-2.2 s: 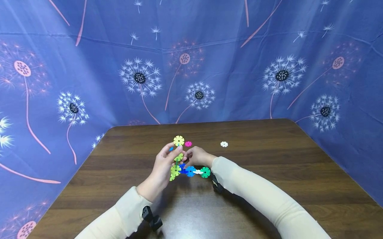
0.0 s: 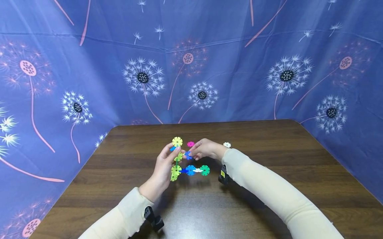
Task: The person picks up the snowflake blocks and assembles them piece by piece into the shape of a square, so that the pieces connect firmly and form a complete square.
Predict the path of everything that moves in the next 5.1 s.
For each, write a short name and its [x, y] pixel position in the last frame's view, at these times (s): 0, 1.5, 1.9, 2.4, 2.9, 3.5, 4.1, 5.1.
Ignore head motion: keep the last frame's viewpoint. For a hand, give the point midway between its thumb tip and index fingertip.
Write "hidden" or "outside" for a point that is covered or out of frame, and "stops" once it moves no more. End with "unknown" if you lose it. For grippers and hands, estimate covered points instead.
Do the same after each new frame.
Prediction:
dark blue snowflake block: [188, 155] [190, 145] [188, 145] [187, 145] [189, 147] [188, 144] stops
right hand: [193, 156] [194, 146] [193, 145] [192, 146] [194, 147] [193, 145] [200, 139] [226, 138]

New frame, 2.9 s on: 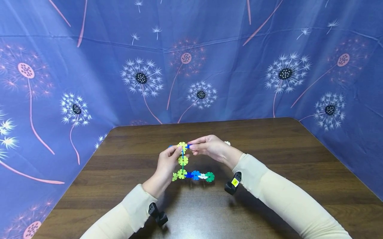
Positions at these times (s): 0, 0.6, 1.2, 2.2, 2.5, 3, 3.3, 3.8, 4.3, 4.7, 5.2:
right hand: [193, 146] [192, 144] [199, 138] [225, 137] [228, 140] [229, 145] stops

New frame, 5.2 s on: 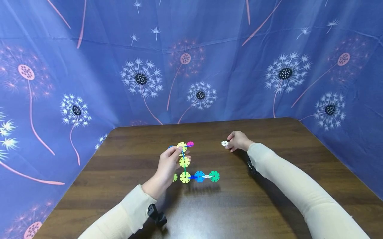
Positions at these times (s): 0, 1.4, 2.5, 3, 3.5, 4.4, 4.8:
white snowflake block: [225, 143] [224, 138] [209, 135] [201, 141] [198, 143] stops
left hand: [185, 151] [187, 148] [187, 147] [188, 147] [189, 147] [194, 148] [194, 148]
right hand: [231, 145] [228, 141] [215, 137] [206, 142] [202, 145] stops

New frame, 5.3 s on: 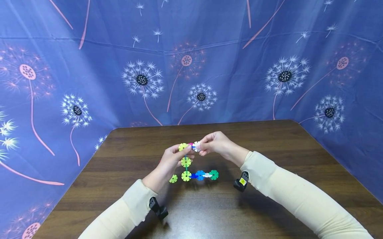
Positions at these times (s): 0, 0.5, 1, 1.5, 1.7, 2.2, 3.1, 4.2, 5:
multicolored snowflake block assembly: [186, 162] [184, 163] [180, 161] [178, 159] [177, 159] [177, 160] [178, 160] [176, 160] [175, 159]
dark blue snowflake block: [191, 147] [190, 148] [187, 146] [184, 143] [184, 143] [183, 144] [184, 144] [181, 144] [180, 143]
white snowflake block: [196, 146] [195, 147] [193, 145] [190, 143] [190, 142] [189, 142] [191, 144] [187, 142] [186, 142]
left hand: [195, 148] [194, 149] [191, 147] [188, 145] [188, 145] [187, 145] [187, 147] [185, 145] [185, 144]
right hand: [201, 148] [199, 148] [197, 142] [193, 147] [188, 149] [185, 154] [186, 153] [186, 158] [191, 147]

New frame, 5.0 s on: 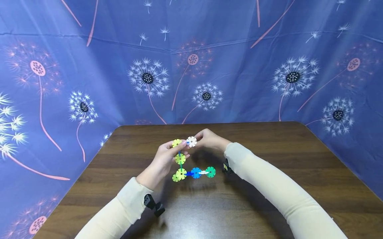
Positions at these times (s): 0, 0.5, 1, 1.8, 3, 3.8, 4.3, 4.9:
left hand: [190, 144] [190, 143] [193, 142] [198, 145] [198, 147] [194, 144] [193, 144] [191, 143]
right hand: [196, 146] [203, 140] [207, 141] [207, 142] [205, 147] [206, 139] [204, 137] [199, 138]

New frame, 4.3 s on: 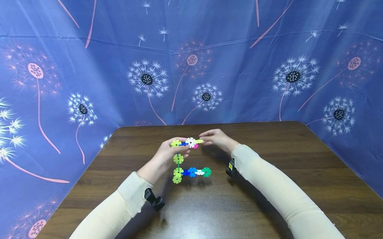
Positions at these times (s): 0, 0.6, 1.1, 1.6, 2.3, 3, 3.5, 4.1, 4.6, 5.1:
pink snowflake block: [196, 146] [196, 146] [196, 146] [196, 146] [194, 145] [194, 145] [195, 145] [197, 144] [200, 136] [201, 137]
right hand: [204, 138] [199, 139] [196, 144] [198, 146] [198, 147] [200, 149] [199, 146] [200, 145] [203, 137] [205, 138]

